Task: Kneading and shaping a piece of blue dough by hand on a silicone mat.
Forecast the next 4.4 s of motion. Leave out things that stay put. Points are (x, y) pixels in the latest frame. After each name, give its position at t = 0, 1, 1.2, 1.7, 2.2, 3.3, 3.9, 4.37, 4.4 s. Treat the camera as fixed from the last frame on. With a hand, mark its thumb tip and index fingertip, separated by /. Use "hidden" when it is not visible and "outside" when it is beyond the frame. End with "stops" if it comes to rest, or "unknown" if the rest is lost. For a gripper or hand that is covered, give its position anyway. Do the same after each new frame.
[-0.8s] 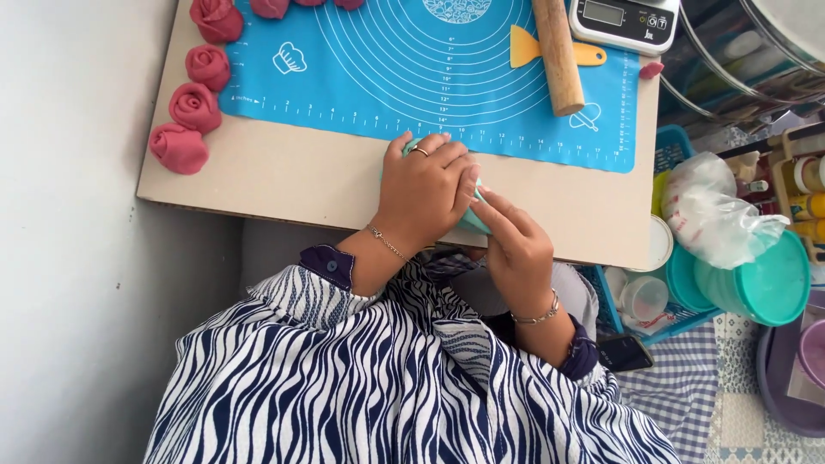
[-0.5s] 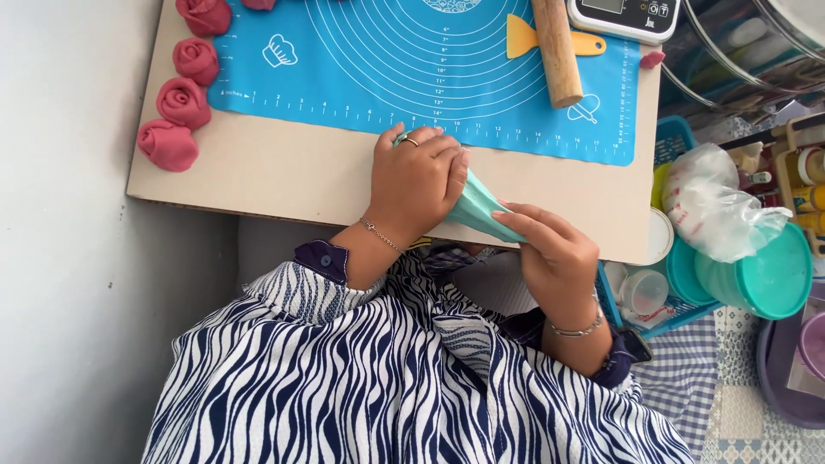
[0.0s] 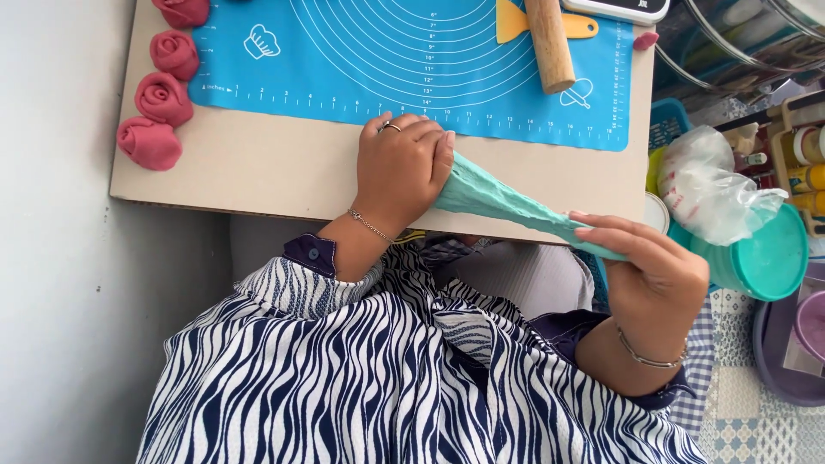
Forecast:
large lump of teal dough: (474, 193) (470, 181) (472, 165) stops
small piece of teal dough: hidden (594, 160) (600, 131) outside outside outside (539, 10) (545, 37) (548, 34)
left hand: (449, 139)/(447, 141) (453, 149)/(461, 123) (484, 127)/(487, 108) outside (497, 29)/outside (494, 28)/outside (516, 50)/(499, 1) (497, 14)/(497, 2) (492, 9)/(497, 16)
right hand: (590, 252)/(583, 237) (687, 162)/(608, 127) (613, 154)/(620, 93) outside (500, 59)/outside (538, 37)/outside (498, 65)/outside (540, 37)/(545, 13) (546, 35)/(550, 13)

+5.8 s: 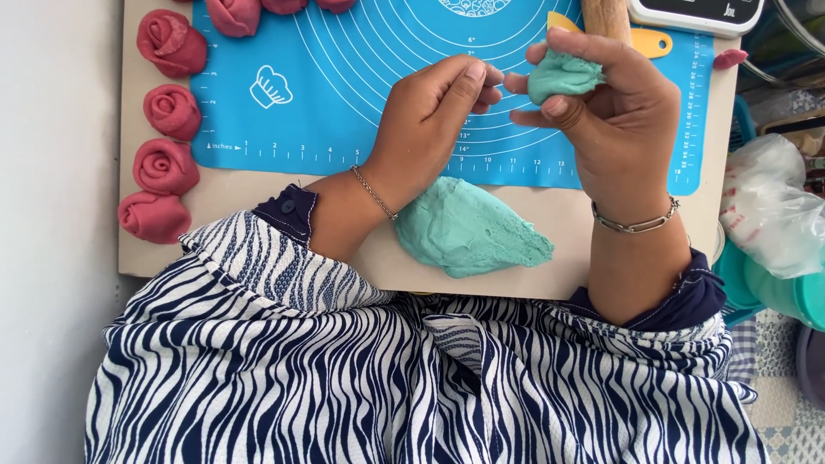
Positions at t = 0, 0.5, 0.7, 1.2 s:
small piece of teal dough: (563, 76) (551, 68) (543, 80) (534, 90)
left hand: (478, 73)/(501, 83) (514, 104)/(519, 89) (517, 107)/(514, 86) (505, 101)/(509, 82)
right hand: (540, 105)/(561, 40) (519, 105)/(573, 12) (516, 112)/(569, 26) (523, 186)/(538, 42)

